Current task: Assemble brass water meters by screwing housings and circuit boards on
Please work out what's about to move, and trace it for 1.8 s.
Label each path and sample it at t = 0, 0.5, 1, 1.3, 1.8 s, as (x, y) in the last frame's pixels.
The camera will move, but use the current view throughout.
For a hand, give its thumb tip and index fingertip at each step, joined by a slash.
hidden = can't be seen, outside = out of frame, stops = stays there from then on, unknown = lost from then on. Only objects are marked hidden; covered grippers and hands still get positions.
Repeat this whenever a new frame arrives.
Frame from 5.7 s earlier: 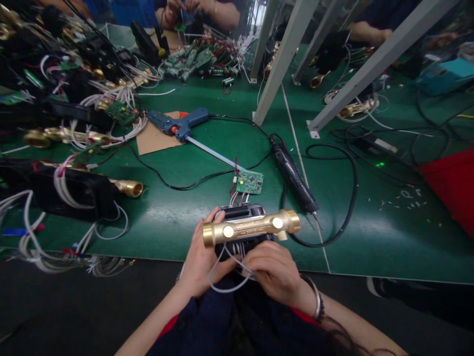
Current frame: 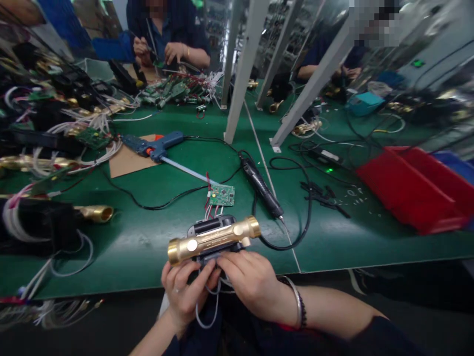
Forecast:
right hand: (227, 273)/(217, 269) (340, 195)/(336, 196) (345, 196)/(344, 199) (264, 259)/(256, 261) (220, 269)/(215, 261)

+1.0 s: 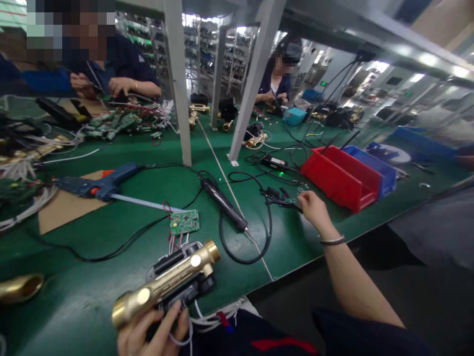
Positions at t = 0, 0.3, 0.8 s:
brass water meter with black housing and circuit board: (172, 284) (179, 279) (181, 279)
right hand: (296, 196)/(296, 200) (226, 287)/(221, 290) (183, 315)/(181, 304)

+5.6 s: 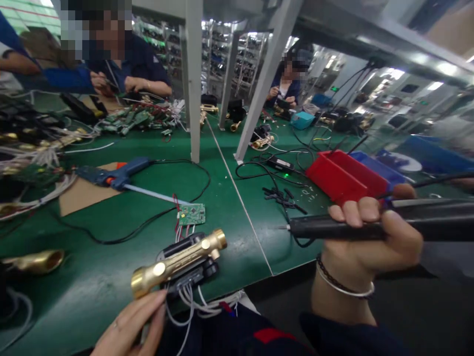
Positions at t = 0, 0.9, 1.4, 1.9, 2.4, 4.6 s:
black electric screwdriver: (363, 227) (218, 285) (192, 289) (214, 276) (247, 269) hidden
left hand: (165, 310)/(170, 299) (189, 307)/(194, 299) (157, 302)/(153, 315) (144, 333)/(152, 329) (198, 314)/(195, 305) (148, 327)/(156, 326)
right hand: (379, 214)/(399, 193) (224, 298)/(233, 240) (179, 308)/(192, 249) (212, 285)/(219, 236) (221, 282)/(226, 242) unknown

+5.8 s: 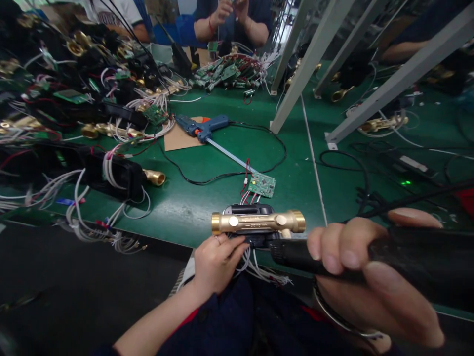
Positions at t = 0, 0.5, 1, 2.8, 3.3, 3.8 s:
brass water meter with black housing and circuit board: (256, 223) (250, 224) (249, 225) hidden (209, 207) (213, 229)
black electric screwdriver: (378, 257) (323, 243) (297, 246) hidden hidden hidden
left hand: (245, 243)/(242, 239) (242, 243)/(242, 240) (237, 250)/(240, 245) unknown
right hand: (385, 261)/(405, 215) (287, 244)/(311, 204) (260, 249)/(283, 211) unknown

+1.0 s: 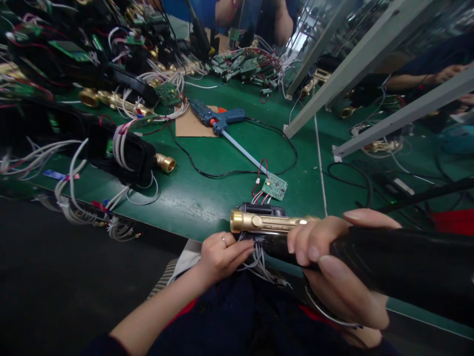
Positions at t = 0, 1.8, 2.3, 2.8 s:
brass water meter with black housing and circuit board: (265, 224) hidden (228, 198) (230, 222)

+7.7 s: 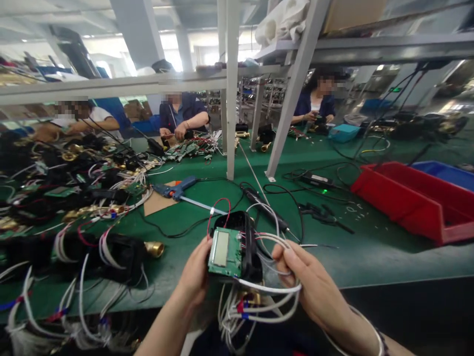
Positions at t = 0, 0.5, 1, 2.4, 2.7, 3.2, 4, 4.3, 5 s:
brass water meter with black housing and coiled white cables: (237, 252) (229, 257) (224, 244) (226, 216) (211, 218) (221, 238) (221, 243) stops
left hand: (216, 235)/(222, 234) (228, 234)/(232, 233) (210, 243)/(224, 241) (229, 218)/(228, 214) (210, 216)/(205, 216) (222, 242)/(226, 232) (220, 243)/(221, 251) (219, 248)/(222, 255) (174, 234)/(184, 242)
right hand: (281, 244)/(271, 258) (261, 248)/(253, 238) (236, 230)/(234, 227) (261, 236)/(258, 229) (270, 241)/(261, 233) (259, 259)/(256, 266) (238, 263)/(241, 273) (233, 250)/(229, 260) (242, 261)/(239, 255)

